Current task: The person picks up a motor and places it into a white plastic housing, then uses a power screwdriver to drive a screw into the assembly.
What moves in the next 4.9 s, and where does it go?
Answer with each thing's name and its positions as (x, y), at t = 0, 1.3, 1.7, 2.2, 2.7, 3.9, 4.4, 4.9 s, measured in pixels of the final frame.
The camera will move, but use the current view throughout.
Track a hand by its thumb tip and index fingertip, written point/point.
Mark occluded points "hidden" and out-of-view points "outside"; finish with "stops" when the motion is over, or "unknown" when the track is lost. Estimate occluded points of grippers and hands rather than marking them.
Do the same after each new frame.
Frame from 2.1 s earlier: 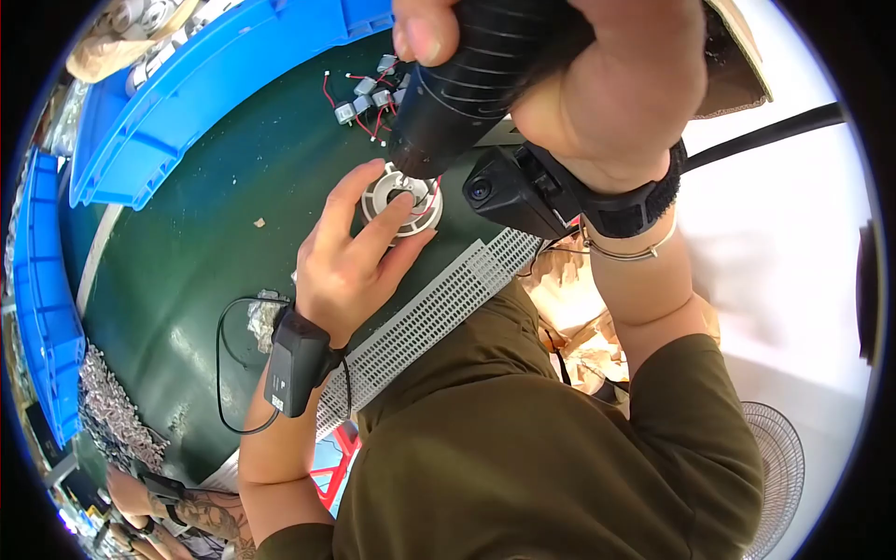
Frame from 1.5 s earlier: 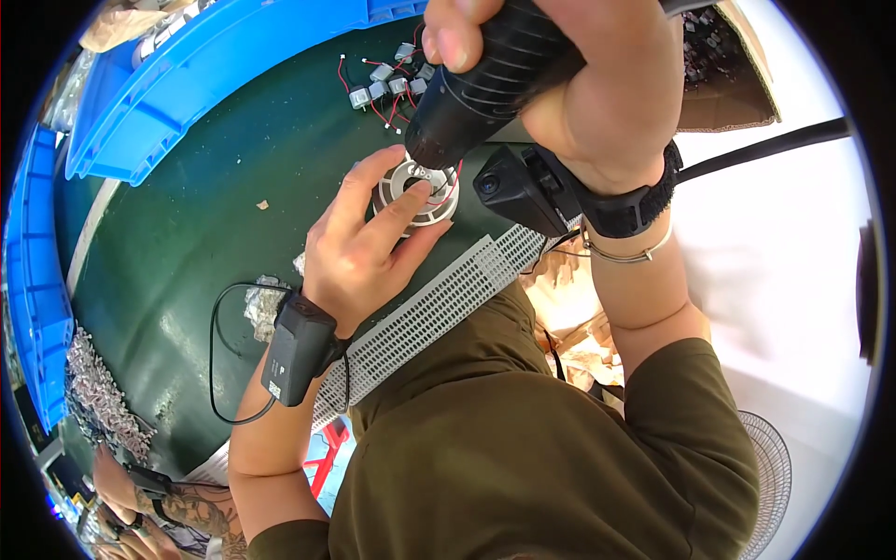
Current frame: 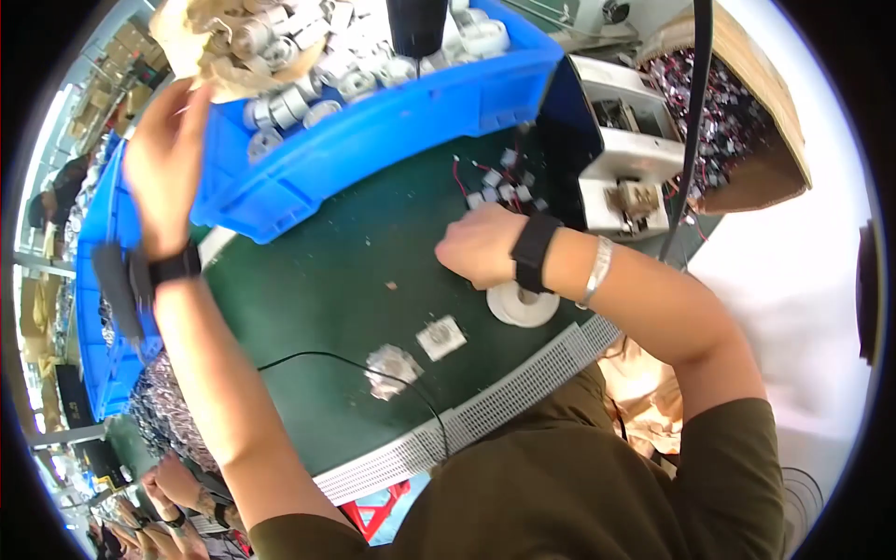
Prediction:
black power screwdriver: (417, 21) (417, 21) (417, 21) (417, 21) (605, 107) (678, 200) (601, 200) (600, 209)
small motor with wires: hidden (541, 250) (524, 294) (517, 287) (514, 284) (507, 286) (515, 284) (518, 284)
left hand: (202, 92)/(191, 86) (522, 310)/(500, 253) (520, 315)/(506, 255) (520, 316)/(515, 266) (511, 313)/(517, 287) (509, 315)/(513, 286) (519, 311)/(517, 288) (521, 314)/(521, 288)
right hand: (479, 275)/(474, 260) (552, 263)/(550, 227) (536, 301)/(529, 282) (541, 219)/(536, 169) (769, 38)/(724, 18) (746, 149)/(721, 125) (654, 167)/(638, 118) (624, 180)/(607, 120)

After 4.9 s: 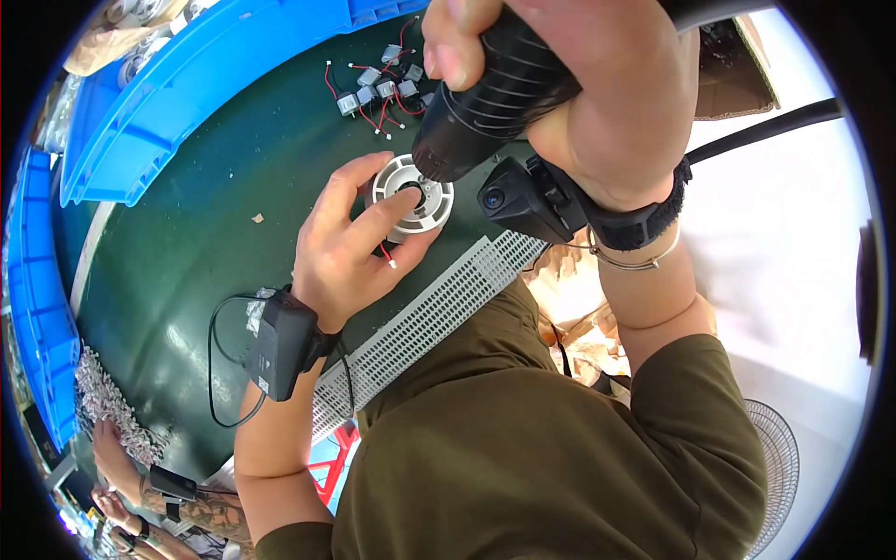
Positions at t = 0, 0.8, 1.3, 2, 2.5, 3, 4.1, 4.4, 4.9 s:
black power screwdriver: (507, 84) (511, 2) outside outside outside outside outside outside outside
white plastic housing: (412, 195) (235, 193) hidden hidden (116, 353) stops
white plastic housing: hidden hidden hidden (147, 53) (306, 200) (437, 173) (404, 217) (420, 194) (430, 191)
small motor with wires: hidden hidden hidden hidden (406, 152) (443, 132) (406, 206) (420, 194) (405, 196)
left hand: (420, 231)/(412, 196) (252, 223)/(225, 201) (113, 103)/(104, 93) (129, 57)/(134, 41) (277, 183)/(289, 158) (454, 231)/(416, 117) (438, 231)/(407, 149) (425, 252)/(383, 178) (437, 231)/(430, 192)

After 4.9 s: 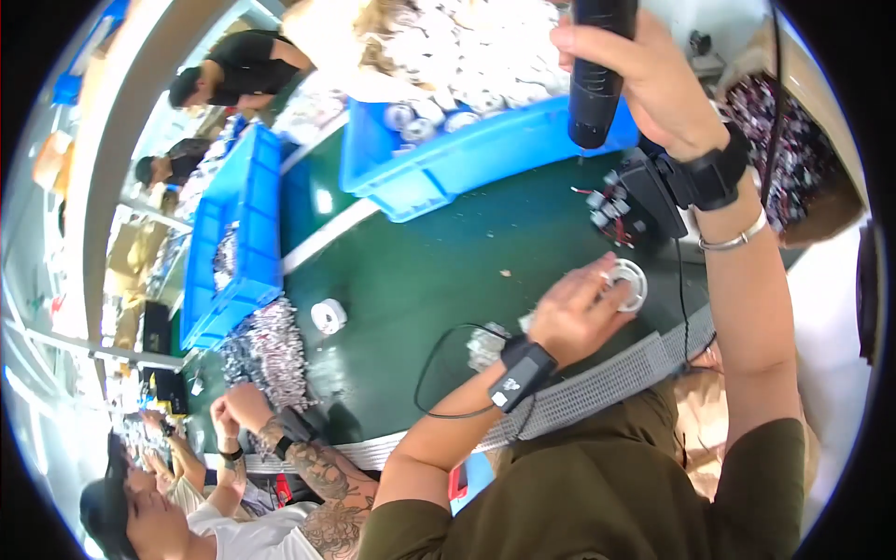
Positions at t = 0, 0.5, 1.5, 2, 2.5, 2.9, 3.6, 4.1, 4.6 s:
black power screwdriver: (599, 63) (748, 198) (760, 230) (684, 229) (686, 234) (686, 234) (700, 240) (692, 236) (681, 233)
white plastic housing: (623, 286) (599, 285) (603, 286) (612, 284) (612, 284) (613, 284) (613, 290) (613, 290) (612, 283)
left hand: (621, 316)/(624, 286) (593, 309)/(599, 282) (600, 310)/(603, 284) (612, 311)/(611, 285) (611, 311)/(610, 286) (611, 313)/(610, 286) (615, 296)/(617, 279) (618, 299)/(610, 269) (608, 311)/(609, 283)
right hand: (564, 25)/(559, 1) (753, 145)/(761, 122) (744, 189)/(732, 141) (662, 181)/(662, 102) (668, 195)/(665, 121) (669, 188)/(665, 124) (731, 181)/(662, 124) (743, 151)/(662, 139) (665, 189)/(667, 123)

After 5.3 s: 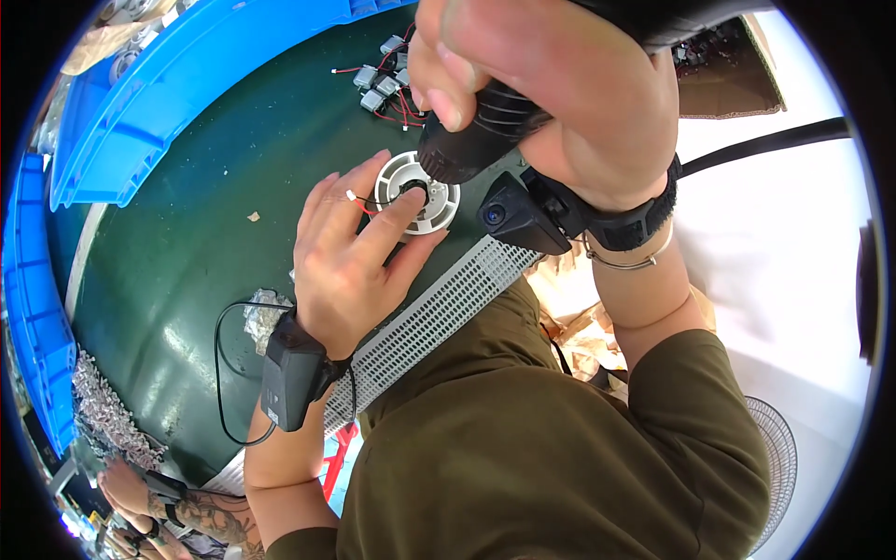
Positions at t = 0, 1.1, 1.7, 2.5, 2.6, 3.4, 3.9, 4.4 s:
black power screwdriver: (501, 112) (480, 13) hidden hidden hidden hidden hidden hidden
white plastic housing: (417, 193) (378, 181) hidden hidden hidden hidden hidden hidden
white plastic housing: hidden hidden hidden (152, 35) (154, 22) (371, 178) (417, 194) (414, 199)
small motor with wires: (414, 193) (376, 182) hidden hidden hidden hidden hidden hidden
small motor with wires: hidden hidden hidden hidden hidden (438, 77) (426, 177) (414, 198)
left hand: (429, 232)/(415, 195) (390, 206)/(362, 175) (67, 222)/(43, 218) (161, 34)/(131, 47) (160, 22)/(129, 41) (377, 169)/(366, 150) (429, 232)/(403, 146) (426, 233)/(393, 155)

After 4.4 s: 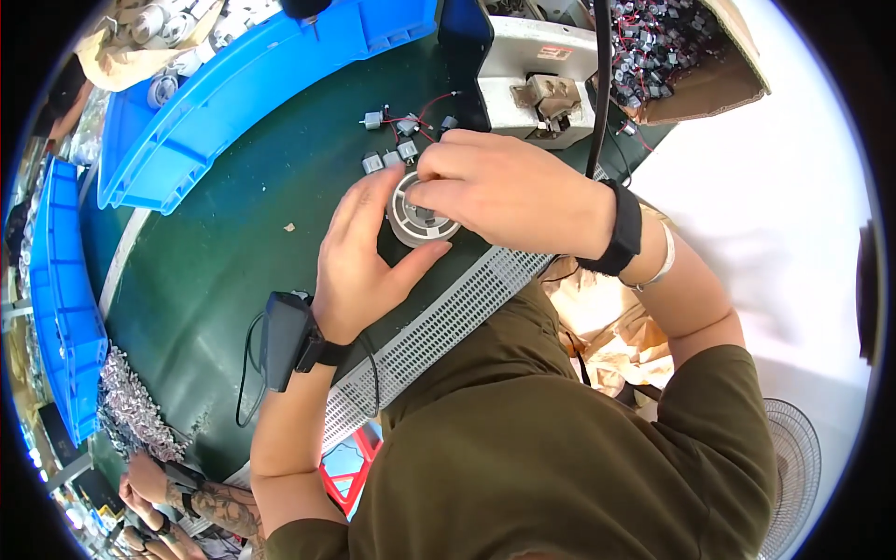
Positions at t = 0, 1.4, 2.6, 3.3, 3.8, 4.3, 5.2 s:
black power screwdriver: (304, 7) (607, 70) (501, 113) (487, 120) (486, 113) outside outside
white plastic housing: (424, 210) (413, 209) (430, 203) (434, 202) (433, 204) (151, 266) hidden
left hand: (436, 240)/(404, 172) (417, 241)/(410, 205) (441, 238)/(428, 201) (444, 238)/(430, 201) (448, 236)/(434, 203) (151, 259)/(131, 255) (175, 108)/(174, 83)
right hand: (451, 207)/(427, 191) outside (472, 9)/outside (416, 105)/(405, 9) (412, 96)/(416, 8) (354, 92)/(344, 55) (407, 173)/(379, 145)

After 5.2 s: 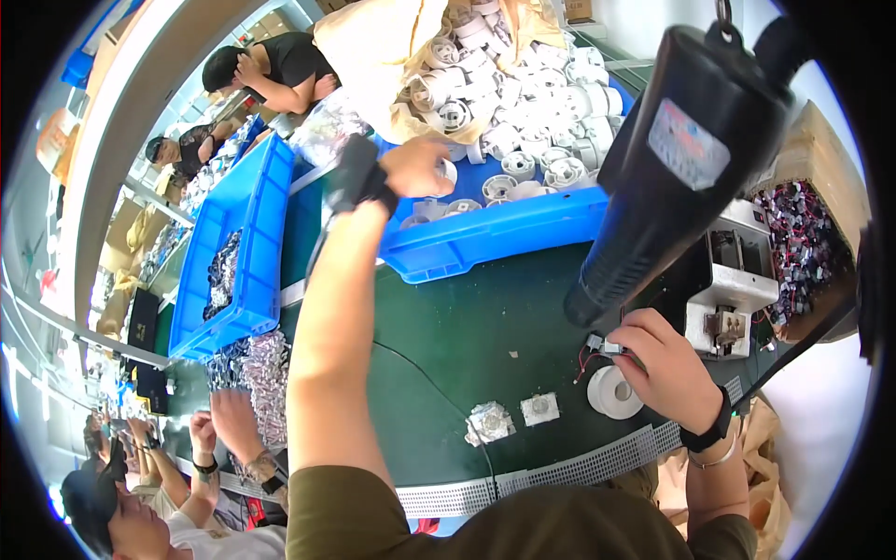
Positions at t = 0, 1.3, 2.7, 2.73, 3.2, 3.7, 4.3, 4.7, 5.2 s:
black power screwdriver: (672, 175) (672, 175) (765, 324) (765, 322) (765, 332) (699, 338) (684, 347) (688, 350) (661, 247)
white plastic housing: (440, 174) (616, 389) (607, 383) (607, 383) (608, 384) (617, 385) (622, 384) (621, 385) (346, 309)
small motor with wires: (612, 346) (622, 390) (604, 382) (605, 382) (605, 383) (617, 383) (620, 384) (621, 385) hidden
left hand: (442, 194)/(441, 165) (610, 412)/(625, 355) (596, 403)/(611, 384) (595, 403)/(610, 385) (596, 405)/(609, 385) (615, 405)/(619, 386) (618, 408)/(623, 388) (621, 408)/(622, 388) (352, 311)/(339, 296)
right hand: (622, 364)/(616, 340) (633, 394)/(630, 388) (788, 306)/(802, 285) (786, 300)/(799, 280) (776, 322)/(795, 292) (773, 303)/(733, 277) (679, 335)/(689, 287) (665, 361)/(684, 341) (684, 254)/(703, 223)

